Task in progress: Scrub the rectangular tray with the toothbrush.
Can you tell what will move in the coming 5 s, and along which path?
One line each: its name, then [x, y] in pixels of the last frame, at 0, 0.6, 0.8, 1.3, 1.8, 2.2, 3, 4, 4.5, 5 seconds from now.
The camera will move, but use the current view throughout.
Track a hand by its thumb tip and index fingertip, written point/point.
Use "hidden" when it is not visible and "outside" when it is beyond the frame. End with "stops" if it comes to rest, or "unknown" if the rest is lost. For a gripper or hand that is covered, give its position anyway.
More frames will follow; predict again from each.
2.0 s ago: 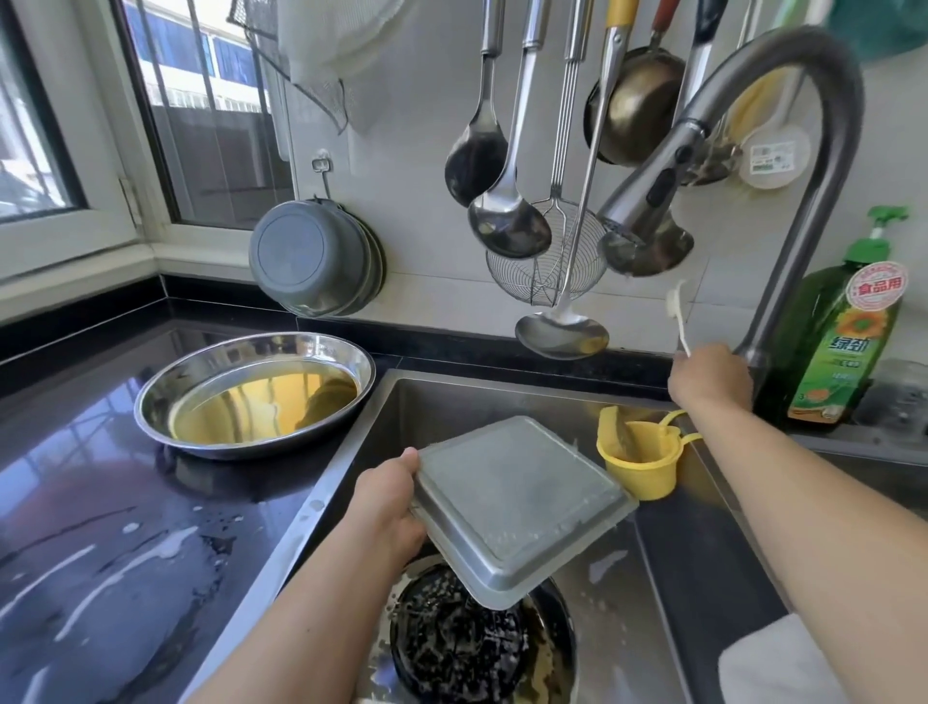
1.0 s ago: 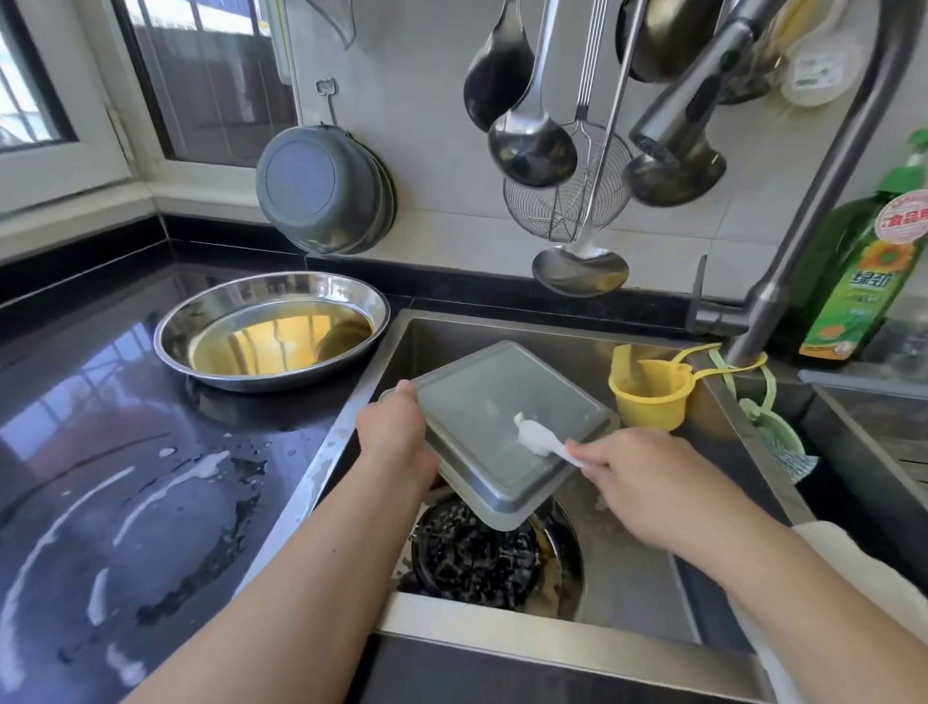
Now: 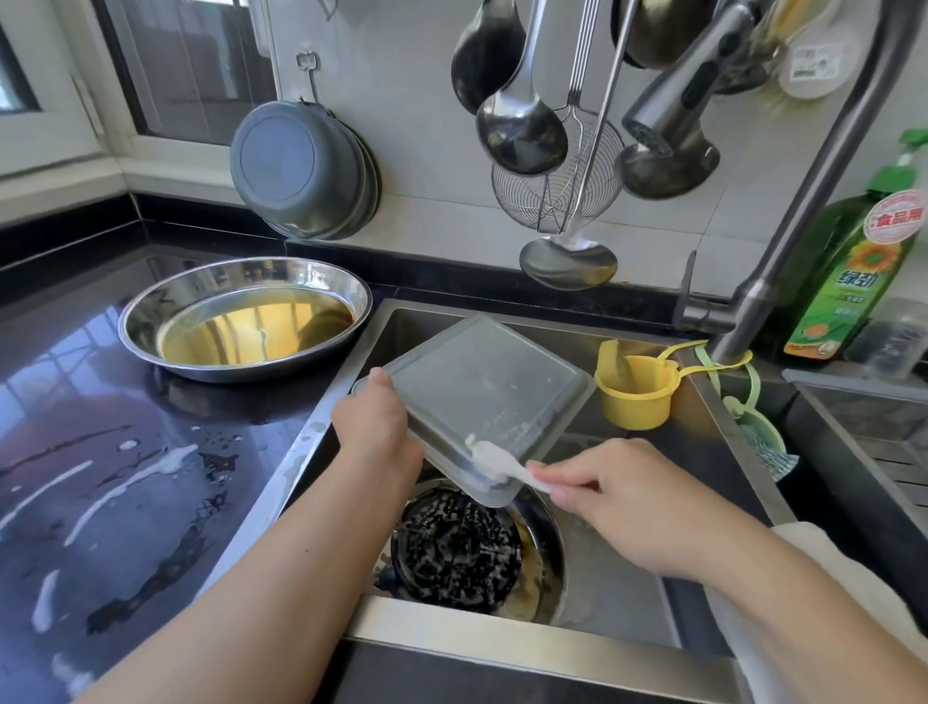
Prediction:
gray rectangular tray: [481, 401] [486, 403] [488, 402] [502, 419] [499, 411] [506, 423] [509, 431] [514, 447] [515, 444] [453, 567]
white toothbrush: [515, 469] [513, 469] [552, 468] [545, 491] [542, 491] [524, 505] [513, 494] [517, 454] [519, 431] [467, 588]
left hand: [385, 369]/[387, 382] [389, 373]/[391, 387] [387, 375]/[389, 385] [398, 373]/[404, 384] [403, 377]/[406, 384] [413, 381]/[416, 383] [415, 378]/[420, 384] [435, 387]/[438, 392] [440, 379]/[438, 385] [346, 509]/[344, 487]
right hand: [548, 476]/[515, 454] [543, 483]/[508, 461] [579, 475]/[551, 459] [573, 485]/[556, 477] [574, 488]/[581, 505] [555, 506]/[599, 538] [533, 498]/[567, 532] [537, 461]/[576, 503] [543, 438]/[581, 485] [516, 590]/[447, 547]

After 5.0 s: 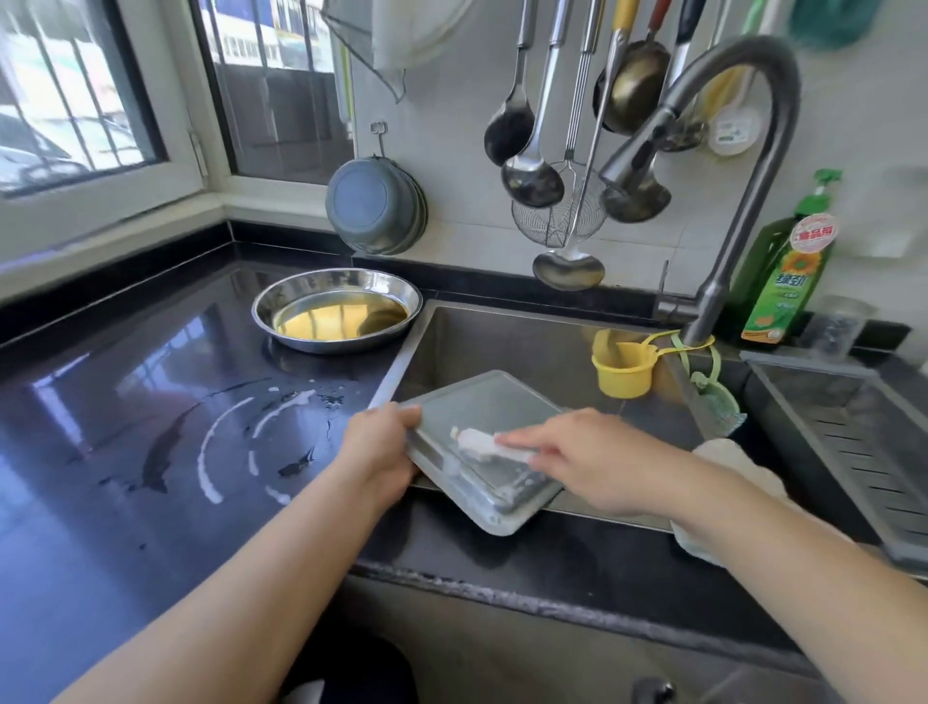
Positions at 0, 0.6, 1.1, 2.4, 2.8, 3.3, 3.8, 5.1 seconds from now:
gray rectangular tray: [490, 446] [442, 450] [387, 428] [364, 432] [367, 430] [367, 430] [367, 430] [372, 440]
white toothbrush: [499, 450] [428, 438] [362, 456] [338, 380] [347, 380] [344, 406] [368, 424] [293, 403]
left hand: [421, 420]/[417, 411] [375, 428]/[383, 388] [286, 437]/[293, 409] [320, 471]/[309, 424] [321, 469]/[310, 422] [319, 469]/[309, 422] [323, 470]/[308, 420] [320, 463]/[268, 407]
right hand: [527, 450]/[487, 429] [459, 449]/[423, 421] [386, 450]/[353, 442] [361, 373]/[334, 374] [368, 371]/[346, 374] [368, 392]/[343, 397] [394, 415]/[360, 420] [347, 401]/[330, 411]

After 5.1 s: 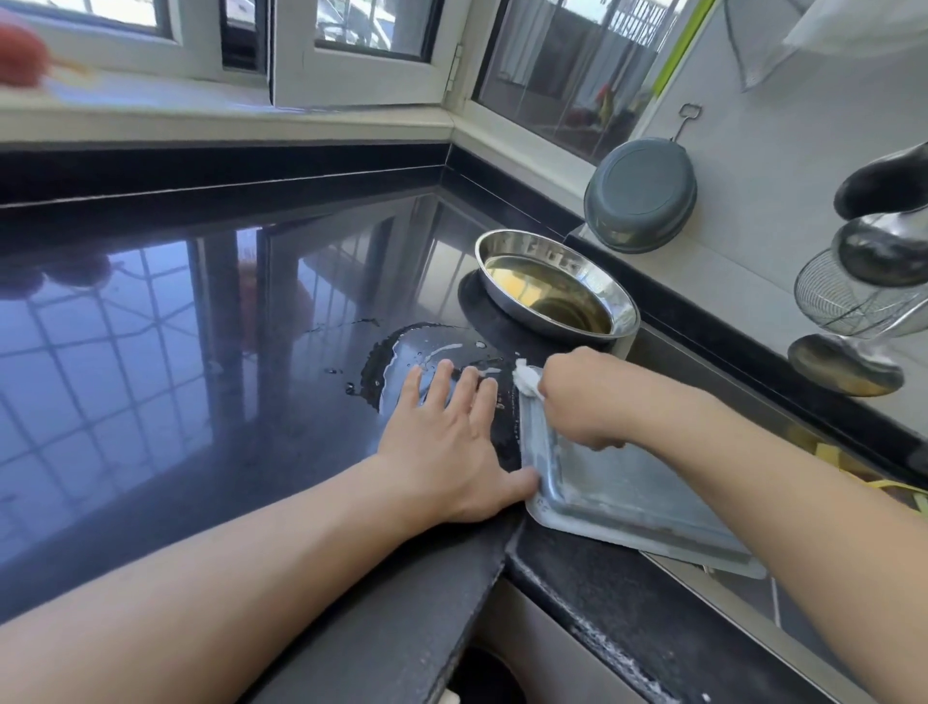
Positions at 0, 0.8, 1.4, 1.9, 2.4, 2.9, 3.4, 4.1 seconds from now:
gray rectangular tray: [631, 479] [620, 478] [627, 485] [640, 490] [637, 506] [646, 539] [642, 538] [658, 549]
white toothbrush: [534, 383] [627, 396] [669, 425] [740, 431] [777, 474] [743, 539] [725, 509] [694, 447]
left hand: [539, 463]/[488, 368] [495, 428]/[492, 365] [520, 409]/[506, 414] [568, 416]/[545, 399] [604, 415]/[576, 384] [643, 442]/[643, 410] [643, 445]/[646, 408] [654, 453]/[668, 436]
right hand: [592, 410]/[577, 415] [658, 408]/[644, 422] [696, 440]/[663, 416] [755, 461]/[739, 429] [801, 510]/[780, 462] [771, 569]/[725, 530] [753, 516]/[711, 504] [712, 463]/[681, 456]

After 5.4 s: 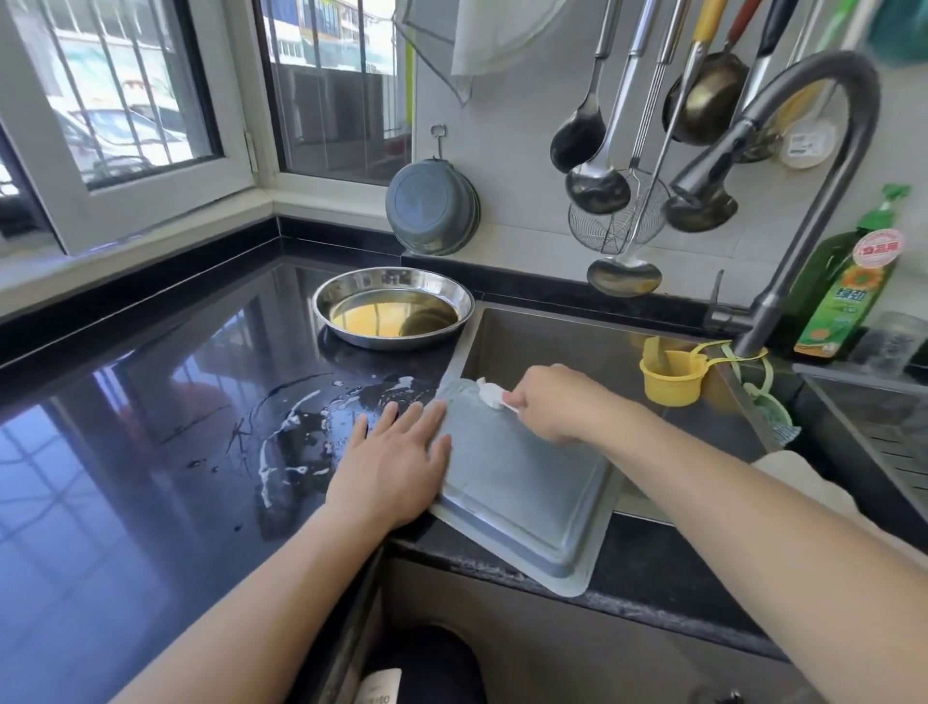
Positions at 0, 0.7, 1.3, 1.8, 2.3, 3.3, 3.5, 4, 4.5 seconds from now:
gray rectangular tray: [515, 482] [496, 476] [489, 478] stops
white toothbrush: [502, 399] [495, 422] [485, 399] [437, 467] [425, 442] [484, 500] [436, 469] [454, 481] [490, 428]
left hand: [441, 427]/[442, 393] [408, 416]/[411, 433] [407, 417]/[413, 435] [401, 428]/[415, 428] [389, 443]/[410, 431] [385, 437]/[410, 424] [380, 439]/[413, 420] [373, 441]/[417, 413] [381, 440]/[415, 420]
right hand: [527, 400]/[510, 402] [522, 421]/[487, 417] [508, 397]/[484, 393] [465, 464]/[431, 458] [450, 434]/[415, 430] [511, 500]/[469, 488] [464, 466]/[428, 459] [476, 478]/[435, 470] [516, 428]/[476, 420]

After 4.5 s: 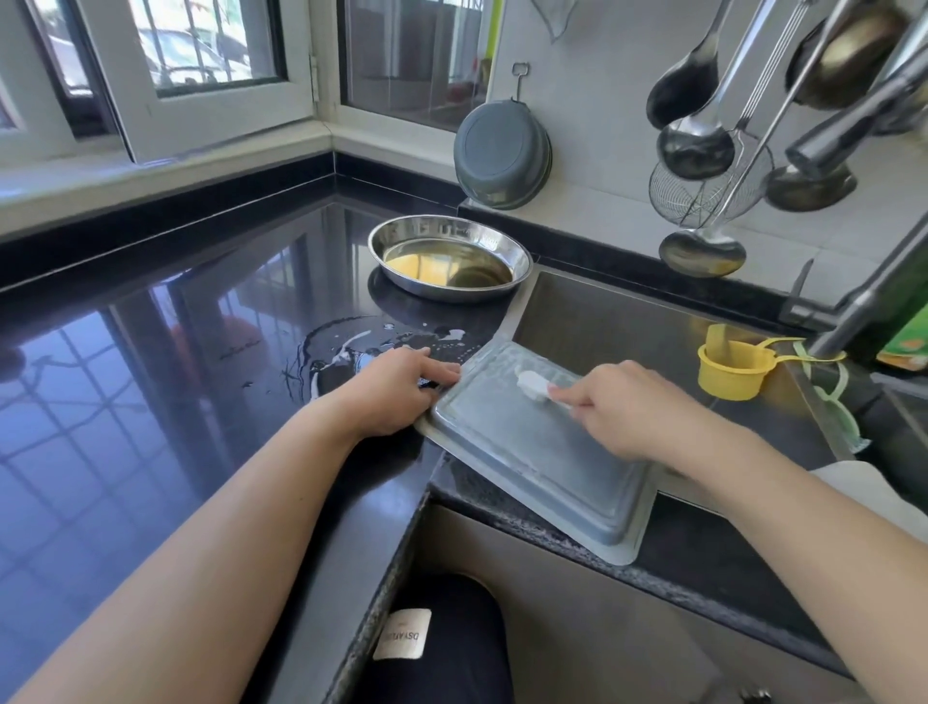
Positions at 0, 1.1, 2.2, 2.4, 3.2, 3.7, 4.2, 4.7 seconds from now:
gray rectangular tray: [544, 443] [551, 437] [559, 432] [559, 432] [543, 403] stops
white toothbrush: [547, 390] [581, 379] [600, 395] [556, 440] [564, 457] [532, 448] [504, 438] [627, 476]
left hand: [430, 387]/[466, 373] [467, 389]/[482, 382] [493, 402]/[499, 367] [495, 402]/[502, 362] [482, 378]/[480, 344] [468, 373]/[478, 345] [469, 372]/[485, 346] [468, 372]/[487, 349]
right hand: [577, 394]/[533, 381] [606, 387]/[573, 373] [628, 394]/[587, 380] [589, 446]/[546, 427] [612, 469]/[552, 426] [603, 508]/[548, 454] [549, 463]/[503, 417] [661, 500]/[615, 460]

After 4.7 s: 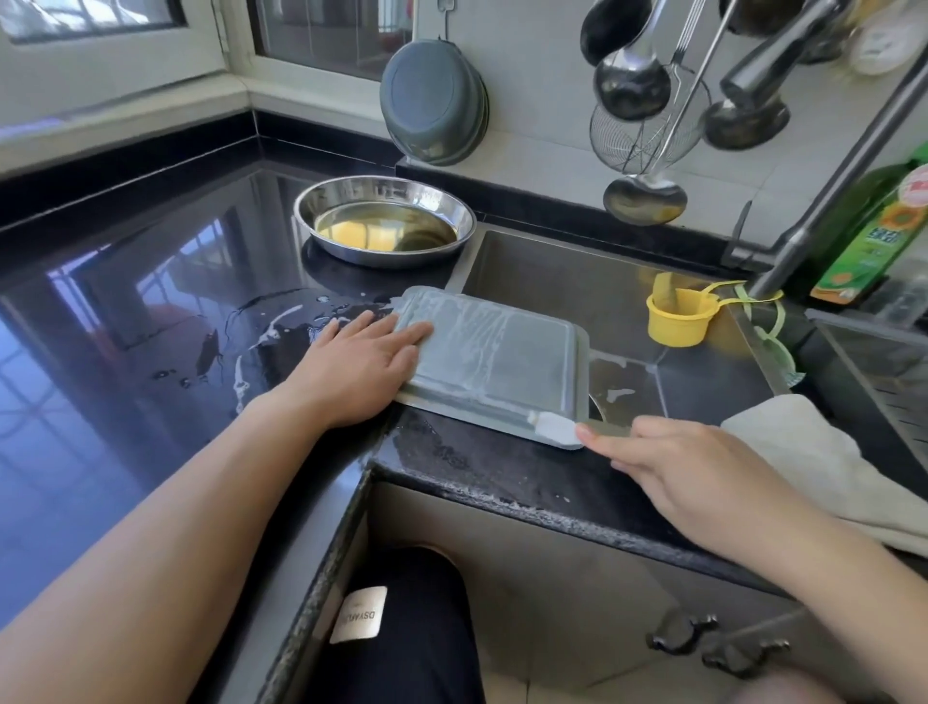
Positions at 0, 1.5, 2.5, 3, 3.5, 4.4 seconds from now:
white toothbrush: [574, 433] [621, 442] [573, 382] [560, 390] [500, 388] [556, 356]
right hand: [608, 453]/[561, 418] [649, 455]/[619, 435] [603, 383]/[563, 373] [592, 389]/[546, 370] [538, 395]/[493, 379] [585, 370]/[550, 348]

